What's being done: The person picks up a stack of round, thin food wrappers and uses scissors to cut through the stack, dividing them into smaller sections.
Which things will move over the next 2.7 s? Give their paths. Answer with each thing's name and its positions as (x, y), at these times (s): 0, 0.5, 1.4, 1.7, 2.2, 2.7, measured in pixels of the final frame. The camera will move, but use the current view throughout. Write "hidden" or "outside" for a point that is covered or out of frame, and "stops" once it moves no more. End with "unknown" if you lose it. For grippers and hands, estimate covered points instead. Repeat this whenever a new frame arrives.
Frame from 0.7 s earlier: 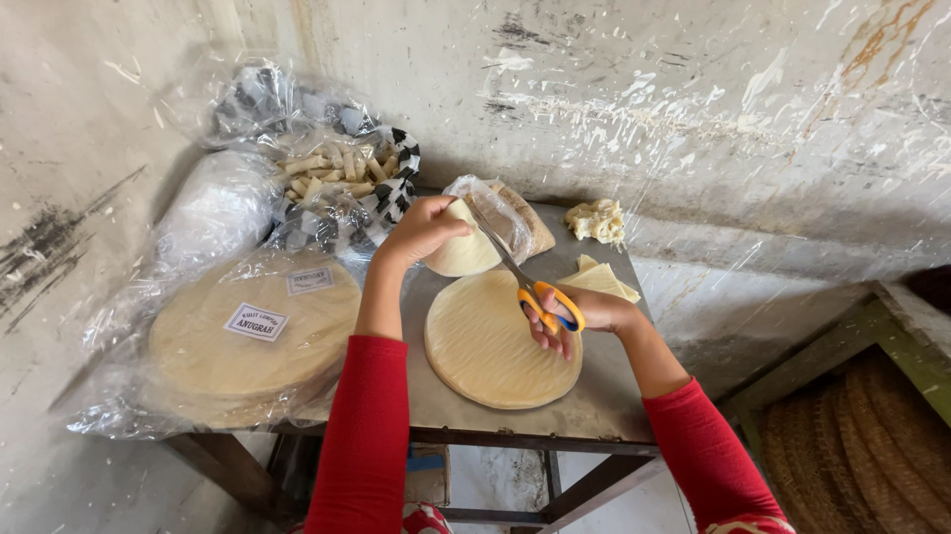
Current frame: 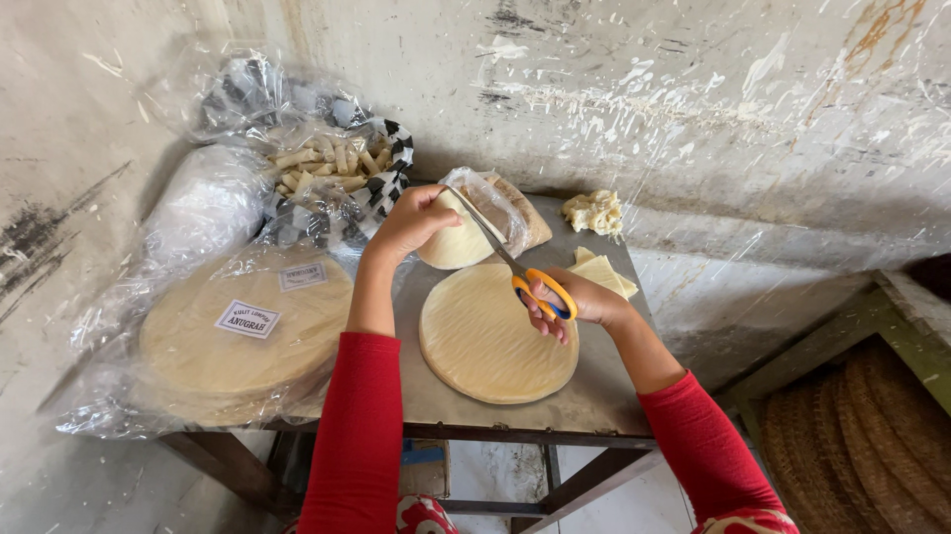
folded bunch of pale wrappers: (456, 239) (472, 236) (460, 233) (462, 238) (460, 219) (464, 223)

